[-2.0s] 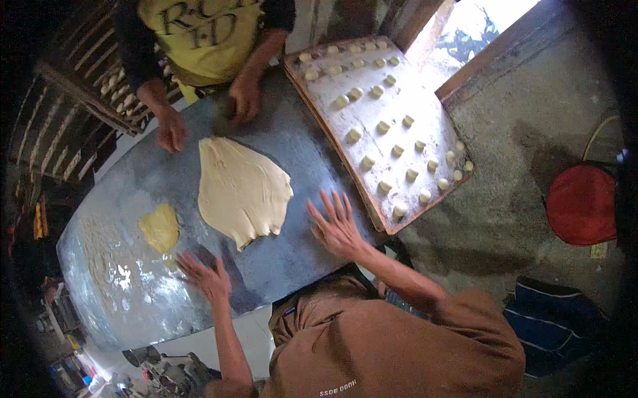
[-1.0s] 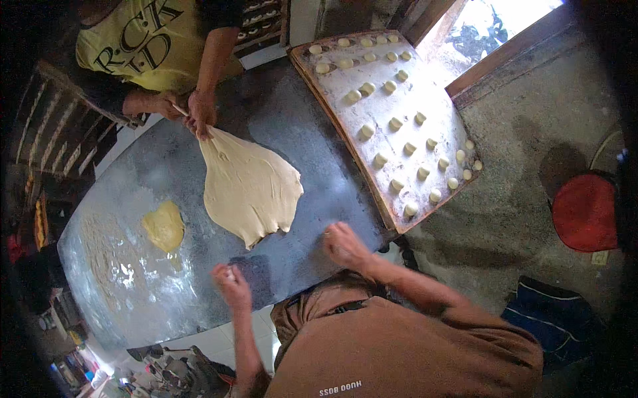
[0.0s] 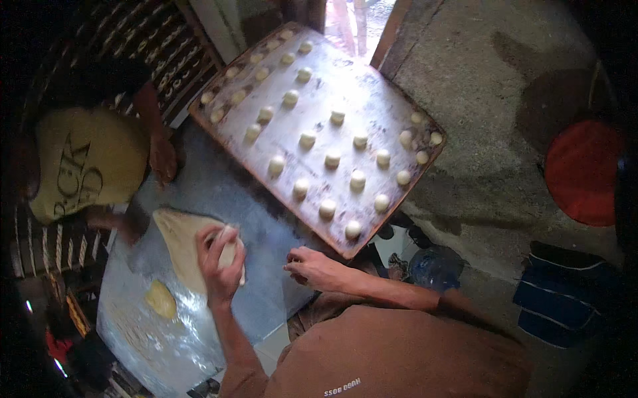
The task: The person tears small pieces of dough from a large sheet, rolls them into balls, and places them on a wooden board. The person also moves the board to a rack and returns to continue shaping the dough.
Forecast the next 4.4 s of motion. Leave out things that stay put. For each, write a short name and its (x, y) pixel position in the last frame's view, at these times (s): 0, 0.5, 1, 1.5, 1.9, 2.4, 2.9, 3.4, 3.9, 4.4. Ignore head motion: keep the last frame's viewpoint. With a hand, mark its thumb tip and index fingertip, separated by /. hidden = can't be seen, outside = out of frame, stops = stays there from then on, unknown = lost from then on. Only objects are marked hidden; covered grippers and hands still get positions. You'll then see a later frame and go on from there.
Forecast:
large sheet of dough: (189, 247) (189, 247) (189, 247) (197, 257) stops
small dough ball: hidden hidden hidden hidden (253, 339) (261, 311) hidden hidden hidden hidden
small dough ball: hidden hidden hidden hidden hidden (257, 346) (237, 324) (231, 326) (225, 328) (221, 330)
left hand: (236, 246)/(233, 230) (354, 132)/(347, 99) (233, 303)/(215, 302) (235, 321)/(234, 315) (228, 283)/(236, 287) (264, 345)/(255, 336) (231, 315)/(223, 317) (220, 304)/(214, 307) (221, 317)/(216, 319) (226, 331)/(220, 327)
right hand: (297, 273)/(291, 263) (373, 146)/(410, 109) (296, 276)/(285, 268) (228, 289)/(235, 294) (248, 342)/(243, 336) (261, 315)/(261, 308) (283, 285)/(286, 276) (258, 275)/(260, 261) (285, 275)/(283, 271) (288, 273)/(285, 264)

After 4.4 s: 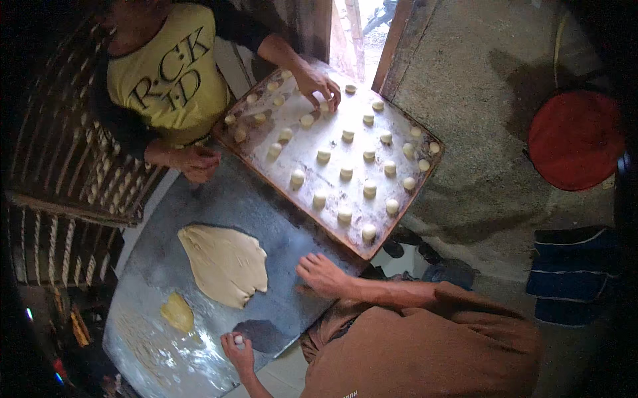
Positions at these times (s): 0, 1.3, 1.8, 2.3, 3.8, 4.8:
large sheet of dough: (225, 264) (225, 264) (225, 264) (236, 278) stops
small dough ball: (239, 340) (258, 330) (236, 318) (257, 308) (243, 301) hidden
left hand: (244, 341)/(238, 337) (264, 331)/(243, 326) (244, 316)/(231, 316) (263, 307)/(252, 304) (275, 306)/(220, 303) (253, 262)/(236, 240)
right hand: (308, 279)/(306, 271) (353, 213)/(350, 202) (284, 284)/(267, 266) (297, 302)/(284, 287) (318, 304)/(316, 285) (314, 335)/(290, 314)

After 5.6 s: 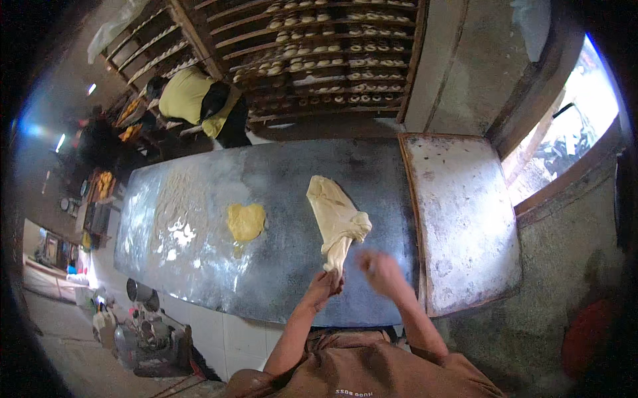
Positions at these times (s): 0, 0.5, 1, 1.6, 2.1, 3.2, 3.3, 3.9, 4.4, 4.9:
small dough ball: hidden hidden hidden hidden (337, 347) hidden hidden (371, 279) (366, 295) (375, 280)
small dough ball: hidden hidden hidden hidden hidden hidden hidden (287, 265) (300, 290) (294, 289)
left hand: (333, 266)/(345, 272) (343, 276)/(353, 279) (338, 276)/(338, 262) (323, 305)/(326, 306) (356, 265)/(355, 271) (305, 262)/(295, 252) (316, 277)/(308, 271) (299, 265)/(291, 264) (303, 279)/(295, 278) (291, 274)/(286, 273)
right hand: (356, 270)/(359, 246) (341, 305)/(345, 285) (346, 270)/(341, 277) (341, 266)/(336, 276) (328, 345)/(332, 336) (355, 282)/(364, 266) (345, 292)/(355, 279) (359, 284)/(374, 272) (360, 291)/(371, 282) (363, 285)/(375, 278)

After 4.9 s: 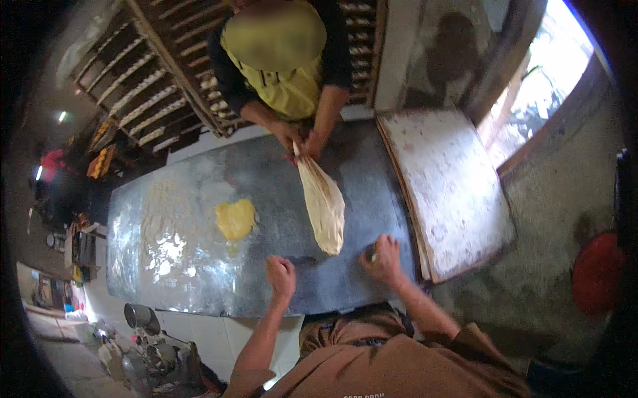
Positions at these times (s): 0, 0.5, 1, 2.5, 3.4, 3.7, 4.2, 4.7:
small dough ball: (375, 257) (384, 270) (367, 295) (376, 265) (376, 283) (387, 266) (371, 281) (384, 263)
left hand: (289, 265)/(284, 265) (314, 280)/(309, 268) (362, 303)/(358, 295) (335, 238)/(329, 227) (357, 299)/(357, 296) (335, 227)/(324, 215) (364, 288)/(362, 281) (334, 223)/(328, 209)
right hand: (364, 264)/(375, 254) (378, 273)/(383, 261) (367, 297)/(366, 289) (372, 260)/(374, 253) (377, 276)/(375, 271) (391, 259)/(391, 252) (372, 278)/(371, 272) (382, 266)/(382, 257)

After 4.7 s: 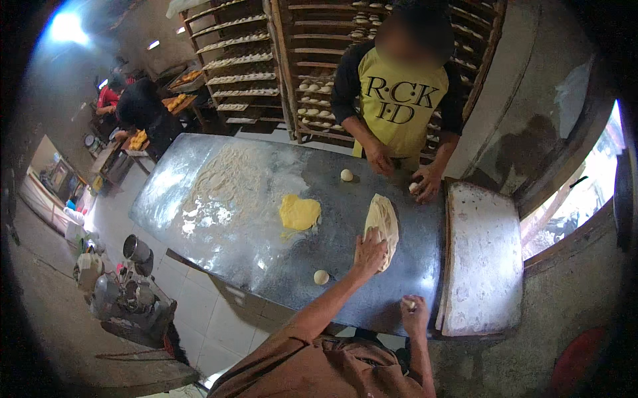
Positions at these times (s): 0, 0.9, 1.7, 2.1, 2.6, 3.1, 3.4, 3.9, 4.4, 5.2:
small dough ball: (321, 277) hidden (332, 287) (325, 268) (328, 276) (346, 311) (331, 310) (322, 280) (344, 288) (322, 284)
left hand: (387, 253)/(388, 240) (336, 271)/(338, 262) (330, 276)/(327, 274) (327, 270)/(322, 266) (331, 278)/(329, 273) (351, 312)/(349, 302) (334, 313)/(336, 307) (333, 277)/(330, 272) (344, 284)/(341, 282) (320, 294)/(333, 280)
right hand: (405, 307)/(407, 300) (391, 320)/(392, 310) (376, 304)/(385, 301) (393, 291)/(403, 286) (390, 307)/(399, 304) (351, 320)/(355, 309) (353, 326)/(352, 315) (398, 298)/(409, 292) (383, 306)/(395, 300) (409, 316)/(418, 306)

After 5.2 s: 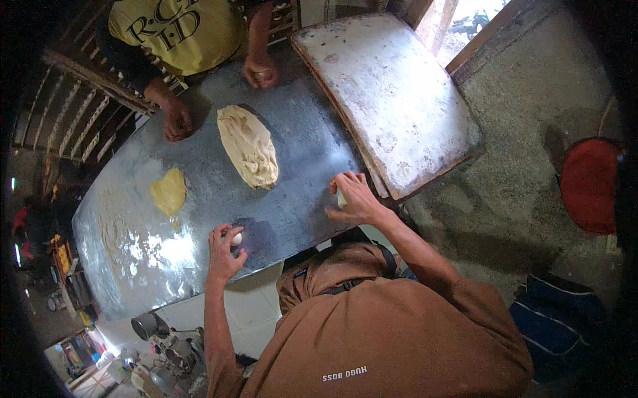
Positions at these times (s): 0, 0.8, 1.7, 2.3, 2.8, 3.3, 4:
large sheet of dough: (247, 146) (247, 146) (249, 146) (260, 137) (260, 137) (251, 141) (256, 143)
small dough ball: (342, 198) (419, 172) (405, 180) stops
small dough ball: (235, 239) (386, 135) (386, 140) stops
left hand: (244, 249)/(240, 227) (386, 148)/(390, 112) (259, 190)/(236, 163) (182, 178)/(164, 170) (217, 202)/(227, 202) (266, 186)/(281, 192) (281, 174)/(284, 182)
right hand: (342, 203)/(342, 188) (400, 180)/(428, 157) (333, 212)/(332, 184) (255, 206)/(248, 198) (276, 199)/(273, 170) (290, 202)/(294, 193) (299, 261)/(300, 255)

